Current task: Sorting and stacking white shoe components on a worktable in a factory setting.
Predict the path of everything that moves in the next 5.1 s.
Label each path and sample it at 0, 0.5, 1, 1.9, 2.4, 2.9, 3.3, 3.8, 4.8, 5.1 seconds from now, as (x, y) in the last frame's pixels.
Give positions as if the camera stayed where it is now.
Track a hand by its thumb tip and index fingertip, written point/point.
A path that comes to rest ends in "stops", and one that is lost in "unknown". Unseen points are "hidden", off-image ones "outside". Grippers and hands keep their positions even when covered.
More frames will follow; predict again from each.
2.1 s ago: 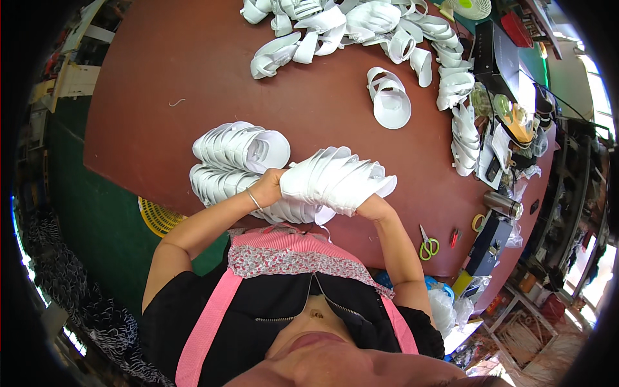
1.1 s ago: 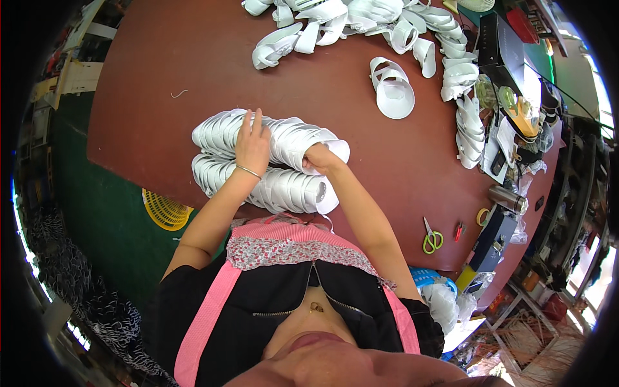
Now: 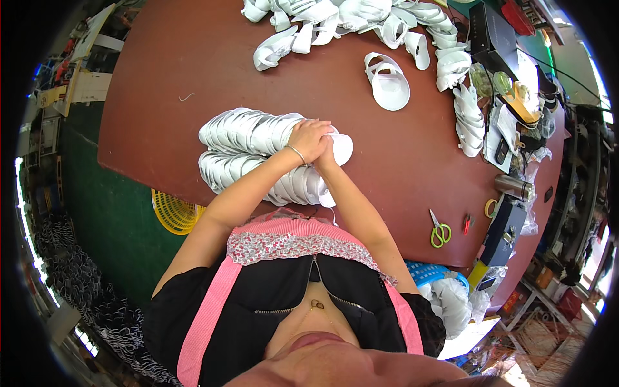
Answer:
stack of white shoe uppers: (276, 134) (275, 133) (286, 131) (293, 128) (293, 128) (287, 128) (291, 125) (294, 124) (275, 146) (272, 150)
stack of white shoe uppers: (251, 174) (251, 174) (251, 174) (251, 174) (251, 174) (251, 174) (251, 174) (251, 174) (251, 174) (274, 194)
thin white ribbon: (334, 215) (353, 141) (360, 166) (368, 176) (381, 173) (404, 161) (365, 149) (338, 206) (346, 205) (340, 210)
left hand: (326, 138)/(330, 130) (322, 139)/(329, 134) (351, 168)/(350, 163) (327, 172)/(331, 172) (313, 177)/(314, 174) (307, 178)/(307, 176) (306, 168)/(308, 165) (309, 163)/(314, 161) (310, 161)/(310, 156) (309, 158)/(306, 145)
right hand: (317, 136)/(309, 132) (362, 144)/(361, 142) (360, 172)/(369, 166) (380, 177)/(372, 181) (397, 172)/(391, 175) (424, 159)/(419, 160) (379, 139)/(381, 132) (316, 167)/(316, 168) (304, 179)/(302, 178) (293, 174)/(293, 171)

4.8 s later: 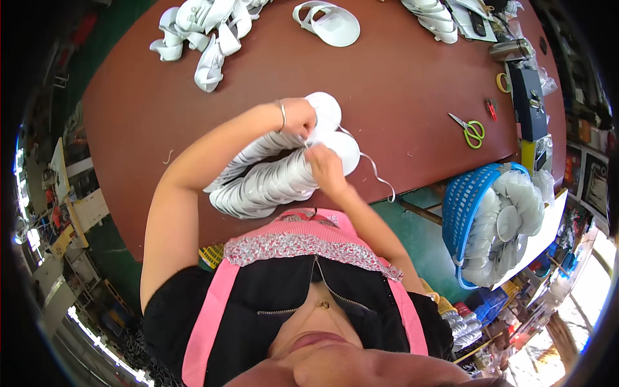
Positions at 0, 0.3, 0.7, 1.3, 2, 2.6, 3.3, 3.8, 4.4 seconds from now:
stack of white shoe uppers: (266, 145) (264, 150) (265, 141) (316, 137) (303, 162) (305, 158) (305, 149) (309, 149) (304, 138)
stack of white shoe uppers: (280, 183) (276, 185) (277, 179) (323, 184) (330, 190) (328, 187) (335, 186) stops
thin white ribbon: (366, 157) (363, 165) (370, 169) (392, 182) (405, 187) (412, 170) (400, 182) (402, 120) (411, 177)
green-handled scissors: (469, 130) (469, 130) (469, 130) (469, 130) (469, 130) (469, 130) (469, 130) (469, 130) (435, 118)
left hand: (305, 137)/(302, 133) (302, 135)/(290, 125) (310, 82)/(301, 95) (348, 73)/(341, 85) (367, 133)/(355, 133) (380, 132)/(385, 132) (350, 135)/(353, 132) (340, 132)/(339, 132) (392, 180)/(382, 179)
right hand: (309, 157)/(307, 158) (295, 159)/(293, 157) (280, 149)/(275, 131) (342, 179)/(339, 171) (376, 143)/(379, 134) (350, 144)/(351, 145) (361, 140)/(369, 136) (405, 134)/(405, 126) (434, 130)/(440, 116)

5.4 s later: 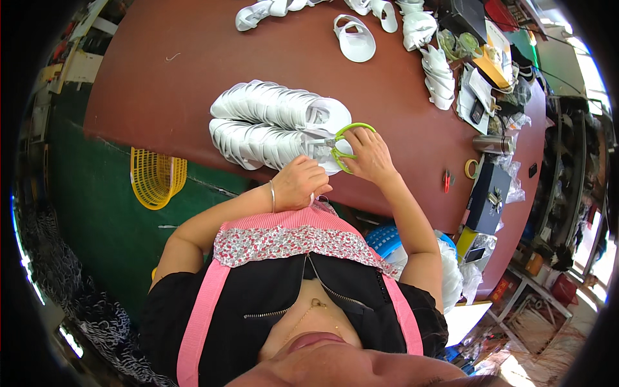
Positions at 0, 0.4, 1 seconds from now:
thin white ribbon: (312, 197) (221, 188) (254, 192)
green-handled scissors: (342, 145) (388, 142) (370, 166)
left hand: (327, 189)/(319, 186) (264, 193)/(262, 187) (234, 215)/(233, 210)
right hand: (345, 156)/(348, 135) (385, 146)/(393, 138) (327, 126)/(323, 119)

